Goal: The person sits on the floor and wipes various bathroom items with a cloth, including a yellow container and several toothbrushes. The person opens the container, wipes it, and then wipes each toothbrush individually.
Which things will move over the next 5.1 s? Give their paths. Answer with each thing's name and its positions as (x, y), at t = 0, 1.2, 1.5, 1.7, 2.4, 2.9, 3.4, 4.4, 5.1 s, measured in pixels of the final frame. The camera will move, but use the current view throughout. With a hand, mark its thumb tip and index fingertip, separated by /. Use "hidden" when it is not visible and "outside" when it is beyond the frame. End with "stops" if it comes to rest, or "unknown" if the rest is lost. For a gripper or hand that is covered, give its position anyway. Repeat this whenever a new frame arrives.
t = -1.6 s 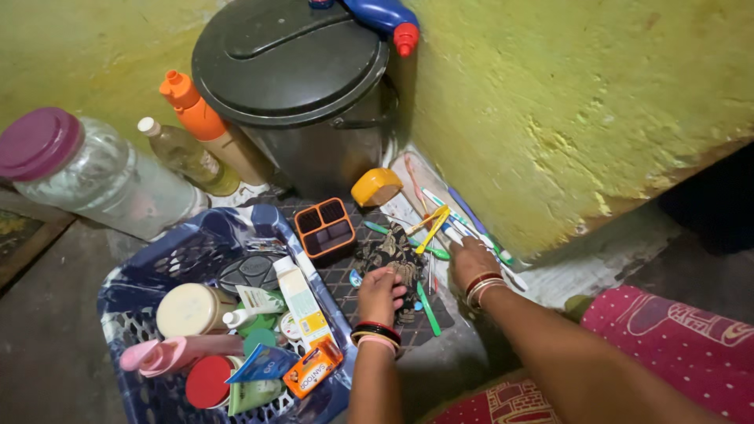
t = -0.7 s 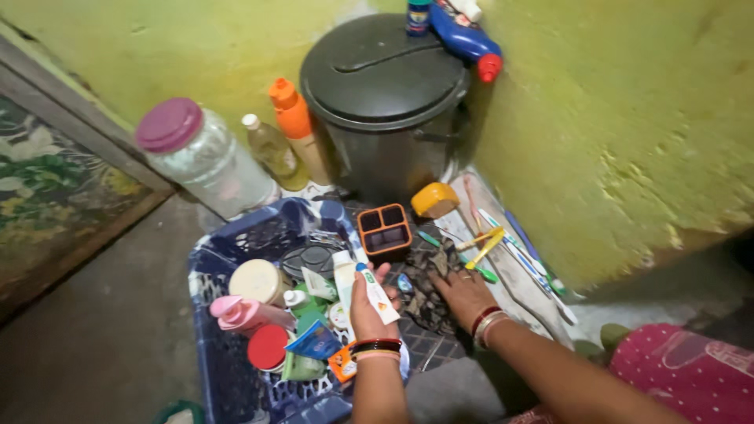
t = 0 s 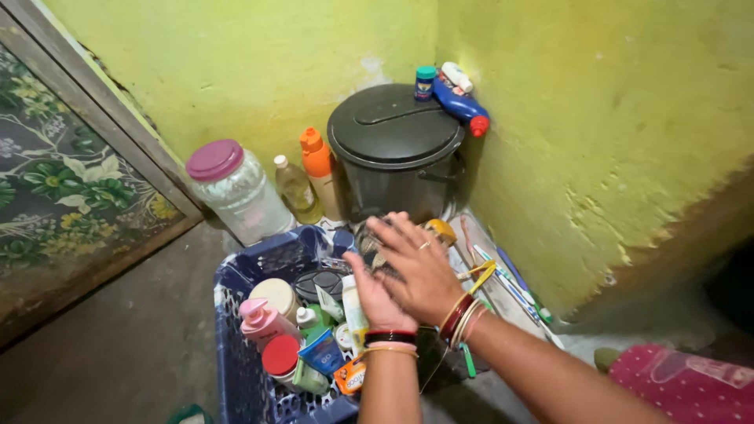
dark patterned cloth: (375, 245) (434, 267) (393, 300) (403, 277) (421, 250) (403, 279) (465, 260) (453, 249) (448, 264)
small white tube with blue cap: hidden (338, 266) (397, 237) hidden hidden hidden (445, 234) hidden hidden
left hand: (348, 254)/(385, 220) (294, 250)/(327, 223) (368, 246)/(412, 217) (393, 248)/(434, 216) (387, 244)/(431, 213) (360, 251)/(406, 214) (447, 245)/(434, 208) (428, 251)/(470, 235) (424, 245)/(460, 231)
right hand: (378, 279)/(373, 245) (450, 233)/(443, 214) (405, 313)/(394, 255) (415, 286)/(404, 237) (418, 254)/(424, 220) (411, 289)/(415, 240) (475, 216)/(448, 217) (458, 229)/(470, 195) (444, 240)/(458, 202)

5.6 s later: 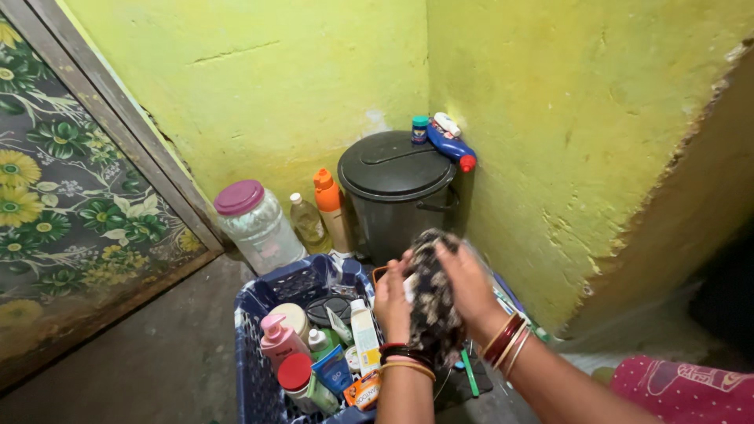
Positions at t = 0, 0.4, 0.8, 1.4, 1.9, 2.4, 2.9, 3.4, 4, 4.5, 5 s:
dark patterned cloth: (432, 294) (410, 309) (400, 283) (470, 307) (434, 334) (441, 314) (449, 318) (442, 330) (487, 330) (486, 344) (473, 331)
small white tube with blue cap: (409, 286) (397, 320) (395, 314) (446, 268) (381, 249) (411, 255) (365, 318) (345, 360) (318, 415) stops
left hand: (391, 269)/(403, 267) (404, 266)/(431, 252) (397, 268)/(412, 249) (451, 267)/(431, 229) (381, 249)/(394, 227) (414, 267)/(429, 256) (363, 332)/(363, 322) (339, 374)/(336, 371) (417, 352)/(414, 342) (449, 368)/(439, 339) (435, 346)/(419, 326)
right hand: (441, 245)/(423, 245) (407, 288)/(394, 262) (405, 297)/(405, 256) (451, 239)/(445, 241) (412, 286)/(413, 260) (428, 272)/(431, 244) (443, 272)/(443, 264) (437, 285)/(440, 278) (484, 285)/(493, 282) (486, 304)/(490, 310) (480, 291)/(476, 295)

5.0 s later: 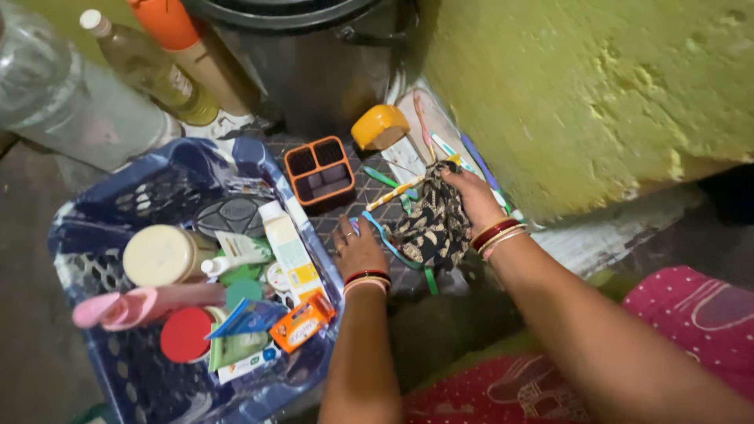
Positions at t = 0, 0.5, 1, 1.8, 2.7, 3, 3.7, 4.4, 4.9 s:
dark patterned cloth: (432, 226) (423, 224) (422, 228) (364, 418) (425, 344) (465, 243) (446, 330) (424, 339) (223, 354)
small blue balm jar with teal lid: (355, 226) (364, 211) (376, 192) hidden (386, 272) (447, 239) hidden hidden (271, 223)
left hand: (382, 242)/(361, 217) (366, 239)/(356, 226) (391, 192)/(375, 170) (332, 191)/(376, 161) (333, 195)/(390, 162) (405, 168)/(422, 173) (356, 164)/(409, 121) (331, 162)/(383, 144) (196, 195)/(261, 150)
right hand: (444, 172)/(437, 176) (432, 179)/(425, 173) (423, 186)/(413, 177) (416, 387)/(385, 290) (377, 211)/(365, 175) (486, 108)/(441, 95) (394, 205)/(365, 130) (370, 224)/(352, 161) (302, 393)/(240, 367)

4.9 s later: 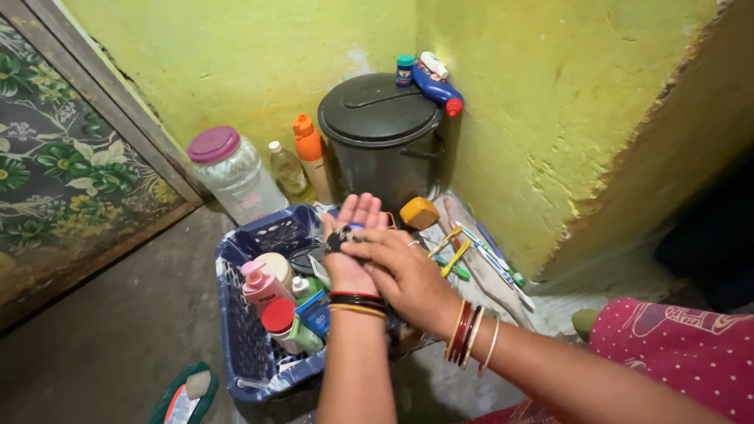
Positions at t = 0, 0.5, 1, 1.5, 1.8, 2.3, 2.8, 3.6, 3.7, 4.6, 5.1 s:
dark patterned cloth: (344, 241) (427, 241) (375, 212) (430, 177) (440, 168) (428, 309) (406, 276) (439, 287) (427, 265) (372, 229) (408, 261)
small blue balm jar with teal lid: (353, 228) (403, 220) (419, 213) (436, 205) (446, 200) (388, 214) (441, 191) (374, 223) (366, 223) (372, 214) (388, 241)
left hand: (321, 214)/(353, 198) (396, 192)/(410, 177) (354, 189)/(391, 189) (446, 186)/(458, 186) (497, 199)/(435, 169) (364, 175)/(392, 189) (468, 196)/(471, 171) (343, 187)/(380, 213) (337, 186)/(376, 210) (345, 201)/(365, 191) (376, 214)/(382, 206)
right hand: (368, 269)/(349, 248) (424, 217)/(419, 201) (375, 236)/(367, 201) (446, 175)/(433, 163) (447, 183)/(431, 178) (396, 227)/(396, 205) (460, 179)/(437, 185) (384, 232)/(387, 230) (388, 208)/(388, 204) (372, 237)/(381, 201) (395, 219)/(391, 208)

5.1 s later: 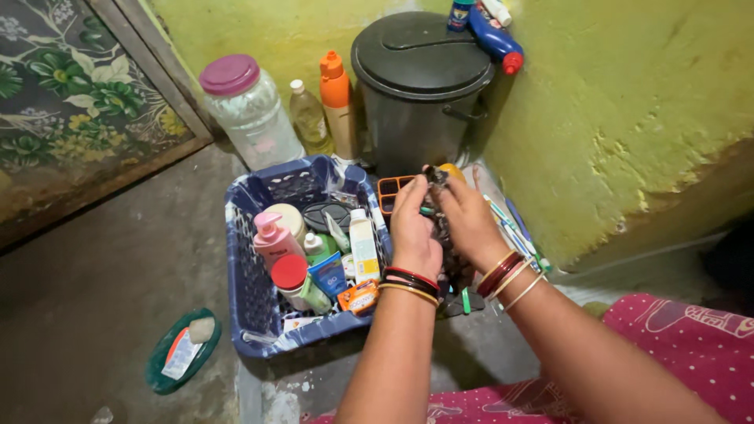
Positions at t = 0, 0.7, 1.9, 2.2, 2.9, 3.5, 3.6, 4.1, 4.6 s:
dark patterned cloth: (445, 236) (449, 270) (415, 267) (415, 267) (405, 266) (417, 242) stops
small blue balm jar with teal lid: (426, 212) (360, 260) hidden hidden (349, 259) stops
left hand: (419, 181)/(425, 173) (362, 262)/(363, 244) (323, 233)/(322, 230) (322, 237)/(322, 234) (326, 234)/(325, 230) (327, 240)/(327, 236) (327, 240)/(327, 236) (328, 242)/(326, 239) (326, 249)/(323, 245)
right hand: (440, 190)/(435, 176) (440, 222)/(440, 210) (362, 264)/(365, 251) (359, 258)/(360, 253) (384, 239)/(387, 228) (376, 281)/(374, 278) (373, 286)/(371, 282) (375, 295)/(373, 282) (378, 291)/(370, 274)

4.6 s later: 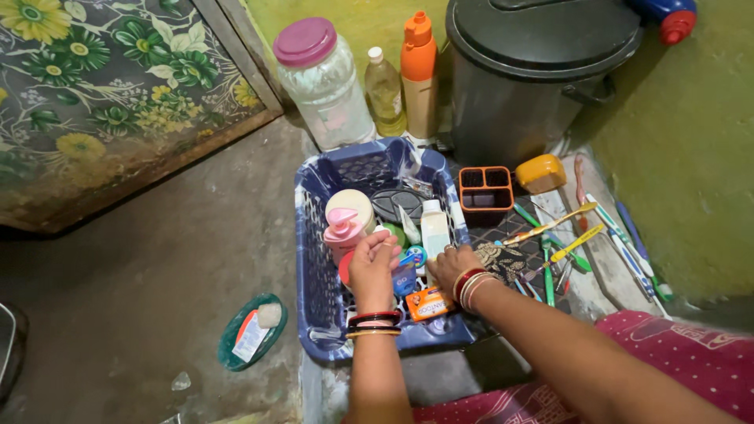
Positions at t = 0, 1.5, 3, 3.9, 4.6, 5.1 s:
dark patterned cloth: (501, 259) (485, 266) (564, 234) (587, 266) outside outside
yellow plastic soap container: (540, 173) (540, 173) (526, 183) (500, 178) (535, 251) (524, 178)
left hand: (391, 241)/(387, 235) (390, 235)/(389, 229) (462, 198)/(463, 193) (461, 173)/(478, 160) (455, 200)/(565, 201) (520, 208)/(437, 135)
right hand: (442, 289)/(435, 268) (444, 278)/(437, 270) (548, 193)/(532, 164) (560, 215)/(539, 158) (581, 322)/(571, 194) (577, 232)/(583, 170)

